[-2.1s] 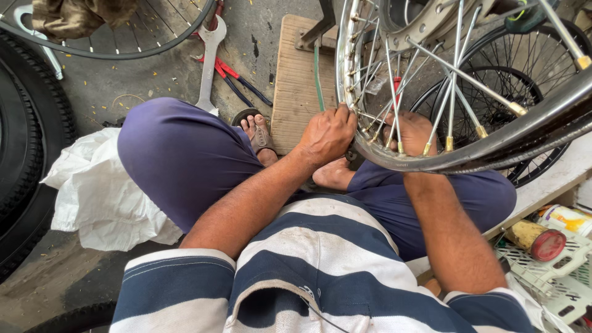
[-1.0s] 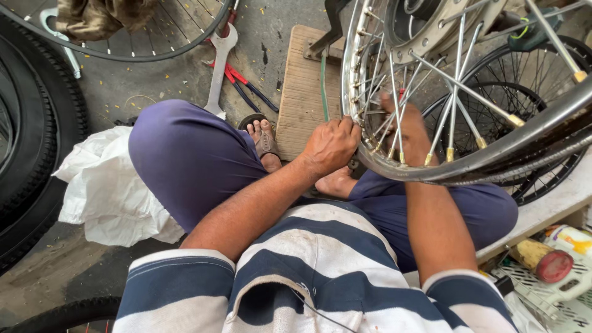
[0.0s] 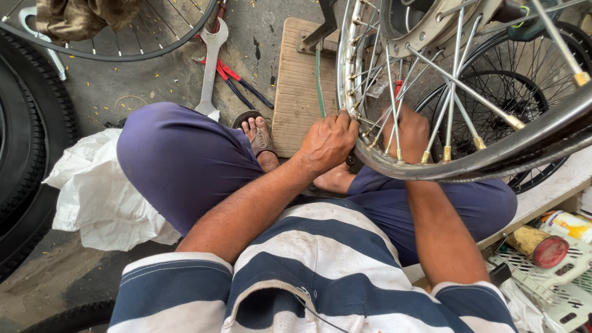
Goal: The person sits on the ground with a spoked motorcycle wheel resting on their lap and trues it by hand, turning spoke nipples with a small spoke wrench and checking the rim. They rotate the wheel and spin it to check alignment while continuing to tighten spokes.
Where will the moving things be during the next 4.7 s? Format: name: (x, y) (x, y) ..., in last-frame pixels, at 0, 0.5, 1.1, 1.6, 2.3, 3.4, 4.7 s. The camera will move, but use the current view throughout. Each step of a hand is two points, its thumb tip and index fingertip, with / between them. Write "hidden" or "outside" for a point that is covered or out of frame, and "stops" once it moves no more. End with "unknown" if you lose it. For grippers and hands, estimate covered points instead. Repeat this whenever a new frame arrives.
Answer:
chrome spoked motorcycle wheel: (444, 48) (442, 49) (449, 29) (450, 33) (444, 45) (447, 40) (450, 38)
small metal spoke wrench: (372, 123) (377, 121) (383, 118) (380, 126) hidden (376, 129) (383, 123)
right hand: (387, 108)/(386, 110) (373, 70)/(371, 68) (385, 104)/(380, 101) (397, 131)/(393, 125) (386, 81)/(381, 83) (390, 125)/(385, 127) (406, 120)/(411, 117)

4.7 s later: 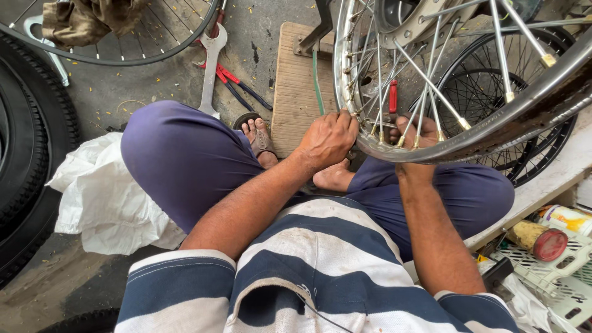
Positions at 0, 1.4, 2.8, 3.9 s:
small metal spoke wrench: (379, 123) hidden (372, 129) (370, 106)
right hand: (401, 119)/(406, 116) (387, 103)/(385, 100) (396, 135)/(394, 134) (371, 83)/(373, 87)

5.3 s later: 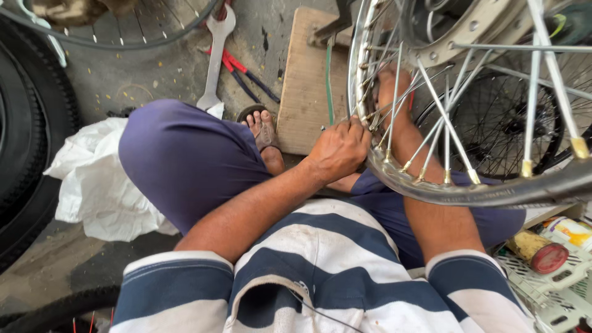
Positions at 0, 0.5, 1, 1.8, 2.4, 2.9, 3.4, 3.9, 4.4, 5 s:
chrome spoked motorcycle wheel: (458, 56) (470, 33) (468, 37) (461, 46) (469, 29) (471, 36) (466, 45) (470, 38) stops
small metal spoke wrench: hidden (387, 105) (394, 124) (388, 128) (388, 121) (388, 115) (385, 119) (388, 111) (392, 102) (394, 122)
left hand: (359, 142)/(360, 127) (358, 127)/(358, 122) (358, 125)/(356, 120) (357, 135)/(359, 122) (357, 129)/(357, 126) (357, 124)/(356, 116) (355, 132)/(354, 126) (358, 132)/(357, 126) (357, 127)/(357, 123) (357, 126)/(357, 121)
right hand: (380, 61)/(373, 72) (398, 89)/(399, 84) (415, 124)/(421, 120) (429, 100)/(425, 102) (395, 87)/(398, 89) (400, 122)/(405, 114) (427, 87)/(414, 89) (368, 82)/(369, 84) (407, 83)/(413, 77) (420, 128)/(417, 127)

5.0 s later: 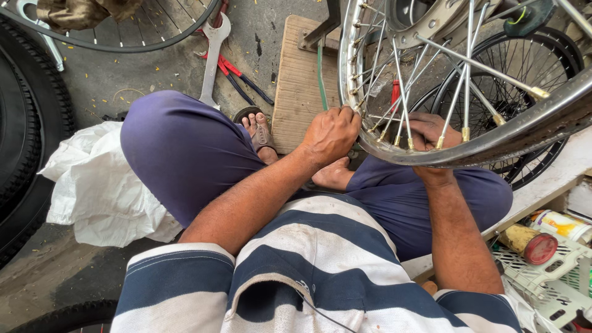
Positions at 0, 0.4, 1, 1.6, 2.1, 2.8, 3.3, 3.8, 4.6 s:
chrome spoked motorcycle wheel: (447, 41) (447, 42) (438, 54) (439, 56) (445, 40) (448, 40) (449, 39) (441, 49) (443, 36)
small metal spoke wrench: (383, 118) (378, 118) (366, 121) hidden hidden hidden (378, 115) (371, 123) hidden
left hand: (349, 126)/(348, 121) (348, 126)/(347, 121) (344, 132)/(343, 122) (349, 139)/(347, 126) (348, 132)/(346, 127) (347, 127)/(347, 123) (346, 127)/(347, 122) (346, 134)/(345, 127) (344, 125)/(344, 120)
right hand: (408, 123)/(405, 122) (396, 125)/(394, 118) (368, 111)/(378, 113) (378, 58)/(363, 69) (369, 110)/(368, 97) (379, 108)/(378, 99) (393, 129)/(394, 123) (395, 106)/(395, 107) (365, 72)/(367, 88)

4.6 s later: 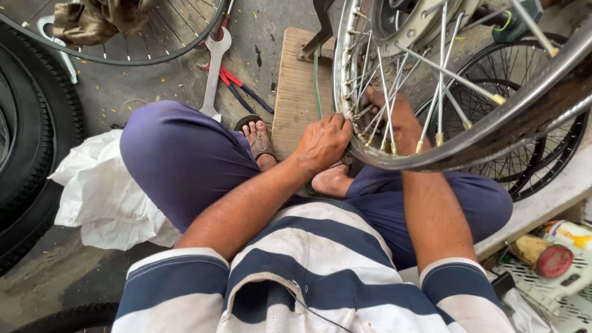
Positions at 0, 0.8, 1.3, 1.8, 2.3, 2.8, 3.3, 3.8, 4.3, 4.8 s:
chrome spoked motorcycle wheel: (438, 44) (439, 45) (439, 46) (437, 53) (436, 66) (434, 54) (441, 44) (442, 47) (437, 56) (430, 64)
small metal spoke wrench: hidden (382, 118) (371, 126) (365, 122) hidden hidden hidden (369, 119) hidden hidden
left hand: (343, 133)/(343, 128) (345, 132)/(345, 129) (346, 134)/(346, 129) (344, 136)/(343, 130) (346, 141)/(346, 136) (341, 138)/(340, 131) (345, 134)/(344, 129) (347, 133)/(346, 130) (347, 140)/(346, 137) (345, 150)/(343, 145)
right hand: (363, 81)/(365, 96) (402, 128)/(407, 123) (381, 142)/(385, 133) (378, 118)/(382, 123) (376, 101)/(377, 102) (361, 76)/(357, 83) (368, 84)/(369, 102) (374, 126)/(373, 113) (364, 131)/(373, 129) (352, 98)/(357, 102)

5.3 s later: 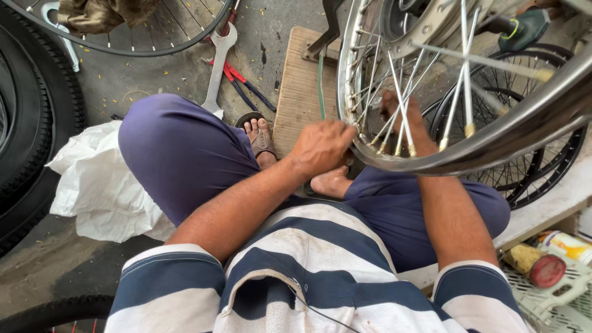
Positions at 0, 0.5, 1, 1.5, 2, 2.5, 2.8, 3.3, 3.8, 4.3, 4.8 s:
chrome spoked motorcycle wheel: (444, 46) (444, 46) (445, 45) (445, 50) (443, 52) (443, 54) (440, 59) (439, 69) (440, 57) (442, 55) (443, 68)
small metal spoke wrench: hidden (379, 127) (377, 130) (375, 132) (374, 132) (373, 134) (371, 133) (374, 132) (377, 130) (380, 129) (376, 139)
left hand: (350, 150)/(347, 133) (348, 136)/(347, 130) (351, 133)/(347, 129) (350, 135)/(348, 130) (350, 134)/(347, 130) (349, 136)/(346, 132) (348, 139)/(346, 134) (350, 154)/(346, 151) (347, 142)/(347, 137) (346, 118)/(344, 124) (350, 124)/(358, 129)
right hand: (375, 93)/(377, 100) (389, 134)/(389, 122) (395, 138)/(389, 129) (388, 142)/(382, 134) (388, 143)/(382, 132) (389, 140)/(380, 132) (387, 128)/(385, 125) (415, 85)/(402, 95) (368, 103)/(368, 102) (397, 132)/(396, 130) (394, 144)/(389, 140)

